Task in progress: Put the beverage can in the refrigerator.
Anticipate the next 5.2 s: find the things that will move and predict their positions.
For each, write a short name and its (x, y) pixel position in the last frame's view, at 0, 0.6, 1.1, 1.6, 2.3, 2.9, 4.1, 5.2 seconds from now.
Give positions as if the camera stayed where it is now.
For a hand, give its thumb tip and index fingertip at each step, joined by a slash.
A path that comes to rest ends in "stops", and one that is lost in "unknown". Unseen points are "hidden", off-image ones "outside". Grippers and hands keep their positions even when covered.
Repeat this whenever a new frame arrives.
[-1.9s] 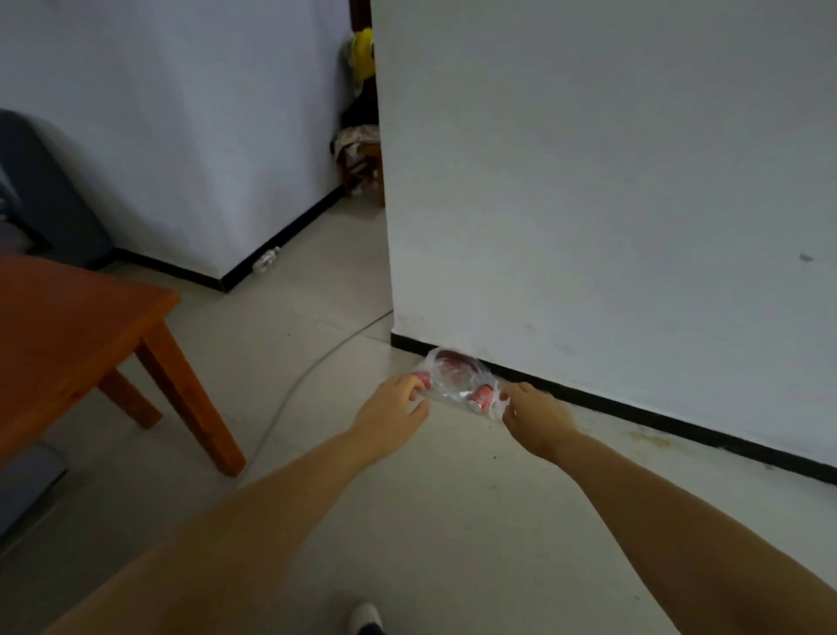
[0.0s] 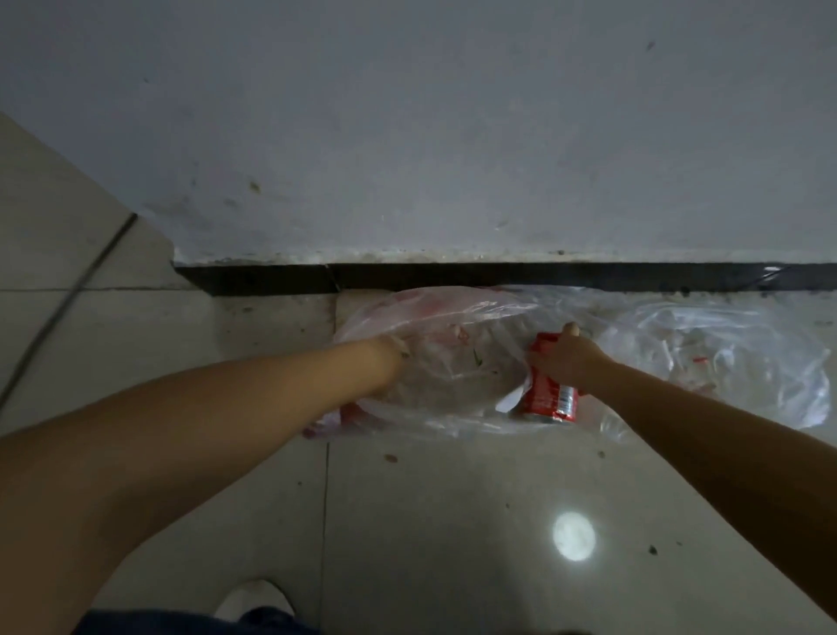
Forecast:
red Coca-Cola can: (351, 411) (420, 347) (420, 368) (376, 347) hidden hidden hidden hidden
red Coca-Cola can: (552, 382) (522, 363) (522, 365) (519, 362) outside hidden hidden hidden
left hand: (386, 391)/(386, 389) (428, 354)/(426, 304) (417, 368)/(445, 324) (439, 363)/(412, 320) (676, 386)/(437, 148) unknown
right hand: (526, 349)/(561, 331) (493, 361)/(524, 313) (495, 371)/(520, 319) (493, 376)/(511, 319) outside unknown

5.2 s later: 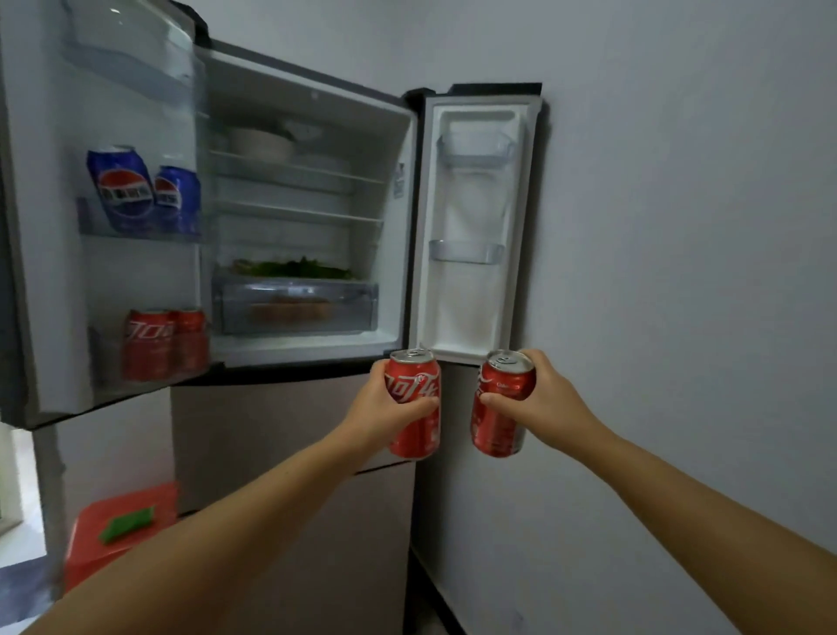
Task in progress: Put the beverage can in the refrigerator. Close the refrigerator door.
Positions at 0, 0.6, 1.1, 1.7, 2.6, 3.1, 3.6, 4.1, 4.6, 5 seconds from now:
red Coca-Cola can: (412, 403) (429, 220) (454, 228) (455, 237) (444, 236) stops
red Coca-Cola can: (502, 403) (477, 216) (479, 228) (480, 239) stops
left refrigerator door: (105, 209) (105, 209) (105, 209) (105, 209) (105, 209) (105, 209) (96, 193) (131, 220) (237, 226) (218, 226)
left hand: (439, 401)/(411, 359) (440, 219)/(430, 198) (466, 223)/(457, 210) (466, 231)/(455, 214) (392, 257)/(392, 256) (227, 350)/(225, 348) (47, 296)/(0, 255) (147, 307)/(140, 269) (276, 285)/(281, 252) (322, 283)/(317, 275)
right hand: (479, 396)/(501, 355) (467, 207)/(487, 190) (466, 215)/(484, 208) (472, 220)/(502, 202) (430, 271)/(428, 266) (283, 356)/(276, 352) (117, 365)/(107, 358) (214, 352)/(209, 347) (301, 325)/(314, 294) (304, 319)/(318, 293)

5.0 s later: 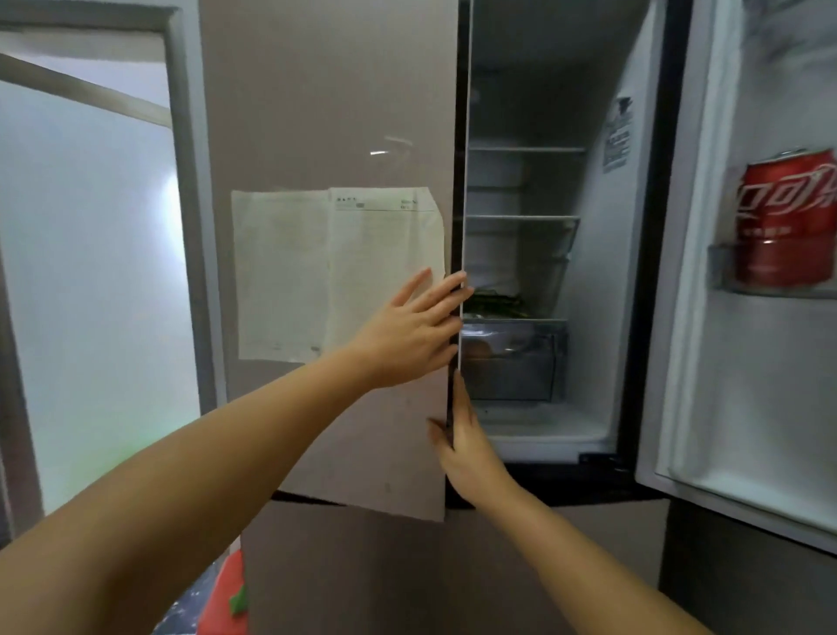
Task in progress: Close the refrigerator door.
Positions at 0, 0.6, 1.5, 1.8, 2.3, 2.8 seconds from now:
left refrigerator door: (333, 249) (326, 279) (346, 249) stops
right refrigerator door: (752, 262) (752, 262) outside outside outside (616, 256)
left hand: (457, 346)/(452, 326) (468, 325)/(460, 310) outside outside (790, 306)/(776, 246) (635, 428)/(674, 389)
right hand: (422, 414)/(451, 360) (437, 400)/(450, 359) outside outside outside (594, 454)/(651, 387)

